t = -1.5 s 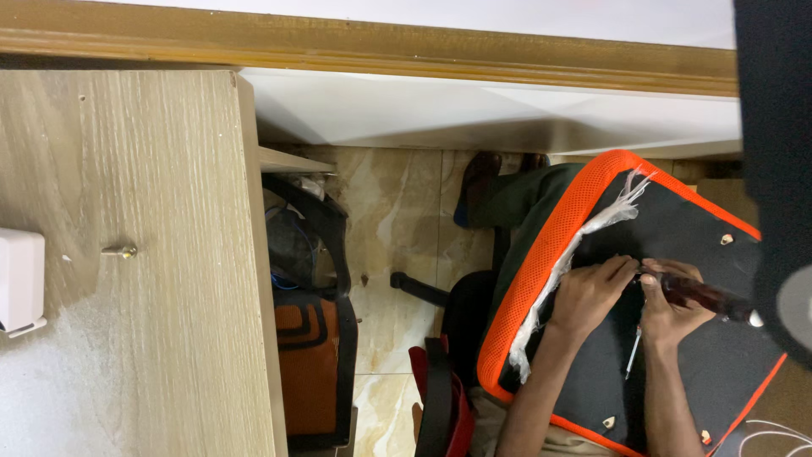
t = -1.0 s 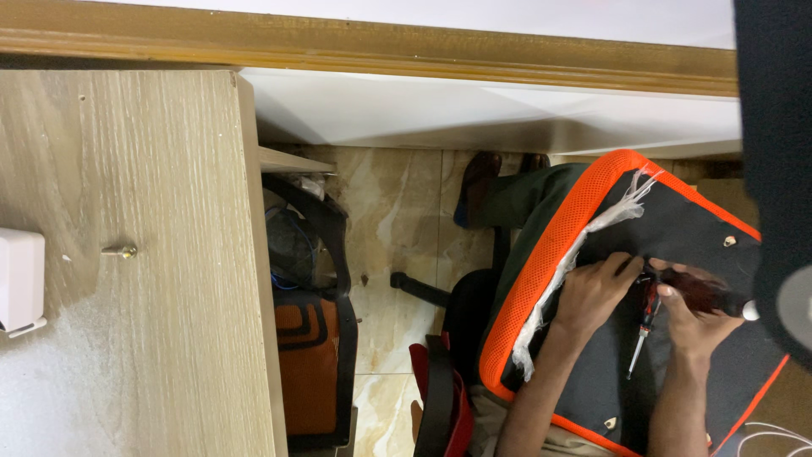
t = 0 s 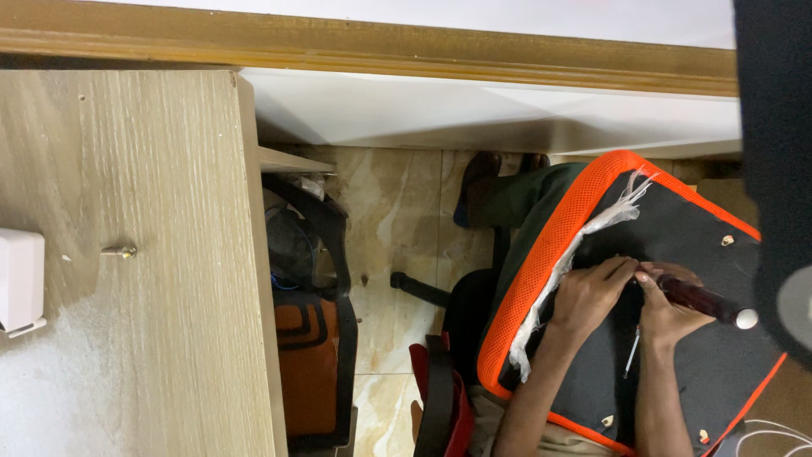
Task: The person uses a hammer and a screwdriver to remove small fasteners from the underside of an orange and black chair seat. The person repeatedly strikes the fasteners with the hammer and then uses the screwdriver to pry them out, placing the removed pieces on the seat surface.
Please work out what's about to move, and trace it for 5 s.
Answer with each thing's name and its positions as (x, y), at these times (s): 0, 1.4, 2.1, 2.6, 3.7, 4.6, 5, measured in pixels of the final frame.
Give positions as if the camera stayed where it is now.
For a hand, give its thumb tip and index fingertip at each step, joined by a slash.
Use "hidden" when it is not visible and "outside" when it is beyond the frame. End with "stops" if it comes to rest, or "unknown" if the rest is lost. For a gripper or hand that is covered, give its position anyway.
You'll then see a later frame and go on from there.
right hand: (640, 268)/(655, 275) (640, 270)/(652, 270) (648, 270)/(662, 271) (656, 273)/(671, 273) (642, 272)/(660, 274) (649, 271)/(662, 273) (656, 269)/(664, 273)

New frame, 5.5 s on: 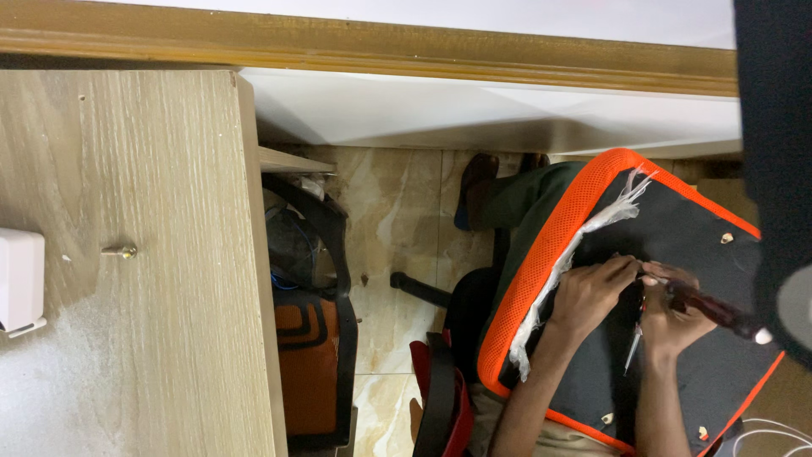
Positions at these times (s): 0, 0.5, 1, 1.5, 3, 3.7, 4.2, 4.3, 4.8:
large screwdriver with dark red handle: (704, 303) (702, 303) (705, 307) (705, 302) (696, 295) (709, 287) (700, 300) (695, 301) (706, 301)
small screwdriver with red and black handle: (639, 320) (639, 320) (639, 320) (665, 319) (720, 299) stops
right hand: (649, 272)/(653, 275) (648, 276)/(661, 276) (652, 274)/(667, 268) (671, 290)/(674, 285) (639, 264)/(649, 267) (651, 268)/(652, 264) stops

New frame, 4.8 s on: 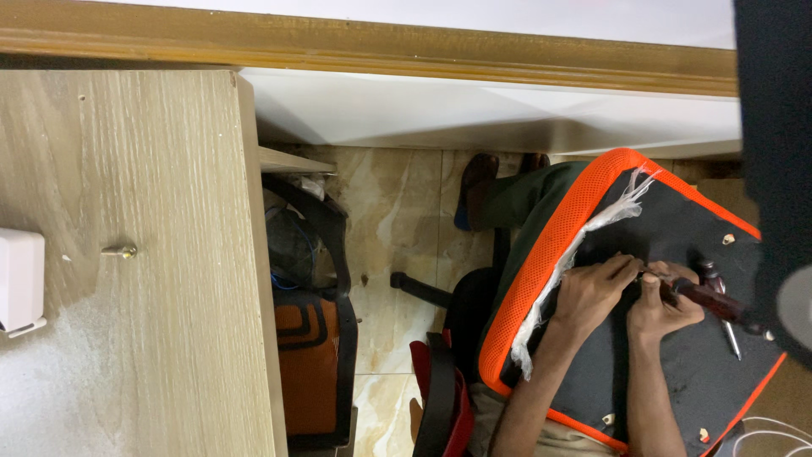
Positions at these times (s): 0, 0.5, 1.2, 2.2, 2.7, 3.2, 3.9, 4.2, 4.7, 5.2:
large screwdriver with dark red handle: (705, 301) (703, 308) (706, 302) (694, 304) (705, 305) (706, 305) (700, 317) (707, 312) stops

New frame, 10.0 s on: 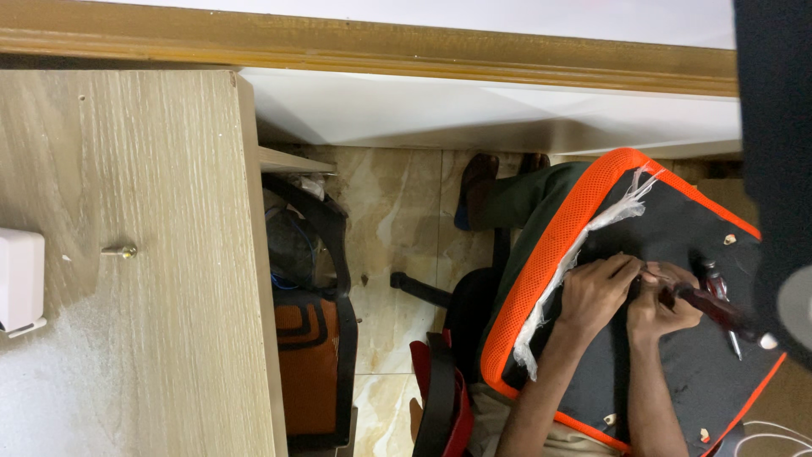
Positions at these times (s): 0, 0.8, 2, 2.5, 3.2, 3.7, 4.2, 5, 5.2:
left hand: (628, 269)/(632, 261) (630, 269)/(629, 261) (630, 275)/(642, 261) (628, 274)/(644, 262) (632, 270)/(636, 262) (633, 273)/(634, 265) (631, 275)/(650, 260) stops
right hand: (652, 267)/(652, 269) (647, 274)/(658, 266) (660, 271)/(671, 271) (653, 276)/(659, 272) (661, 274)/(659, 278) (653, 273)/(662, 274) (660, 269)/(669, 269) stops

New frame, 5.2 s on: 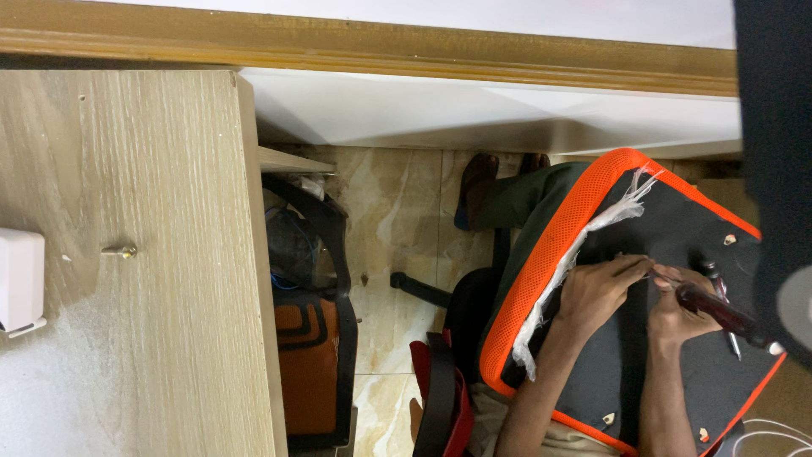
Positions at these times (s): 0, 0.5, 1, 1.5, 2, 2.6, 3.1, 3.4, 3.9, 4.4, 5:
orange and black chair seat: (643, 310) (643, 310) (643, 310) (643, 310) (643, 310) (650, 306) (653, 298) (654, 286) stops
large screwdriver with dark red handle: (713, 310) (717, 299) (718, 299) (738, 283) (745, 285) (734, 354) (679, 335) (685, 326) (681, 336) (669, 334) (670, 330)
left hand: (625, 279)/(647, 260) (631, 271)/(647, 261) (631, 272)/(648, 261) (624, 273)/(638, 252) (654, 289)/(655, 280) (595, 295)/(600, 281) (603, 280)/(603, 273) (616, 258)/(616, 249) (615, 276)/(627, 253) (622, 324)/(635, 304) (628, 319)/(634, 308)
right hand: (660, 268)/(671, 271) (667, 266)/(672, 267) (664, 269)/(666, 270) (709, 279)/(726, 285) (737, 277)/(744, 294) (690, 310)/(697, 316) (627, 316)/(633, 319) (629, 304)/(634, 305) (626, 302)/(631, 301) (617, 305)/(622, 303) (618, 302)/(627, 295)

